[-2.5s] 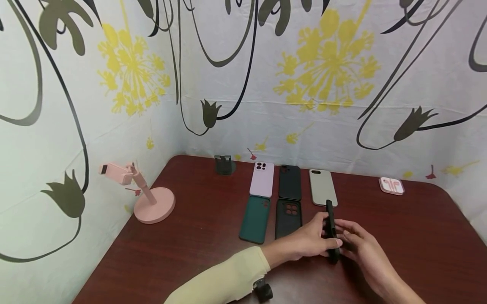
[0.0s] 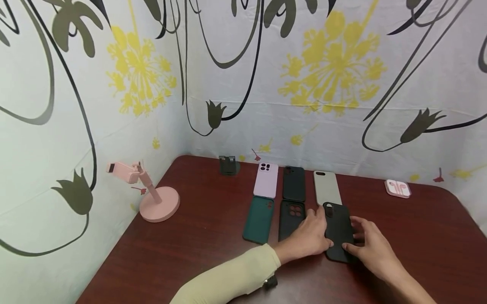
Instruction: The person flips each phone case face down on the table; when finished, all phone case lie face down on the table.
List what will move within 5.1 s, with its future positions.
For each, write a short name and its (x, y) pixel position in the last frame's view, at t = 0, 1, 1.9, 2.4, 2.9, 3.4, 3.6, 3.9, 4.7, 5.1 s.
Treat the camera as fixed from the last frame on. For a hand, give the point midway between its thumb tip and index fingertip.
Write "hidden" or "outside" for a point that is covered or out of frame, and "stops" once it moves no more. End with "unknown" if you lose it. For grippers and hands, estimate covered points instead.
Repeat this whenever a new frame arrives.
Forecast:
dark phone case with small printed design: (291, 223) (291, 223) (291, 223) (291, 223) (293, 225) (302, 230) (305, 228) (309, 228) (302, 224) (298, 225)
left hand: (333, 223) (333, 234) (293, 214) (289, 223) (291, 224) (299, 229) (304, 230) (311, 230) (308, 223) (304, 217)
right hand: (352, 230) (348, 230) (336, 224) (317, 227) (309, 228) (316, 227) (320, 226) (323, 220) (321, 215) (315, 216)

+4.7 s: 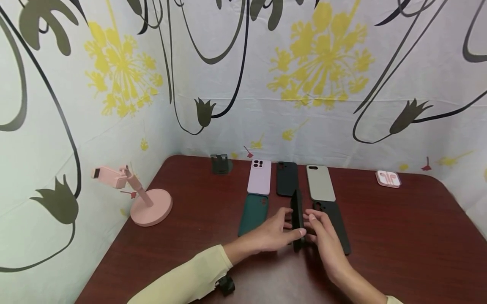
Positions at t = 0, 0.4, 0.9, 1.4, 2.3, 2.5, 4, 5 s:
dark phone case with small printed design: (297, 220) (292, 221) (288, 221) stops
left hand: (302, 219) (298, 214) (288, 214) (281, 214) (284, 216) (283, 217) (255, 201) (253, 212)
right hand: (314, 210) (309, 211) (297, 222) (304, 219) (304, 218) (304, 220) (278, 213) (269, 222)

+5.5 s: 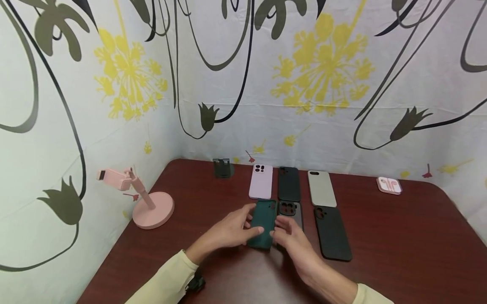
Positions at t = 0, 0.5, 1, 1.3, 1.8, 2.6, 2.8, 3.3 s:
green phone case: (262, 224) (265, 222) (261, 219) (254, 218) (246, 218) (250, 218) (251, 219) (251, 222)
left hand: (264, 216) (270, 217) (266, 215) (260, 210) (245, 208) (246, 211) (248, 213) (248, 216)
right hand: (278, 223) (279, 219) (272, 216) (264, 216) (256, 219) (266, 215) (267, 217) (264, 222)

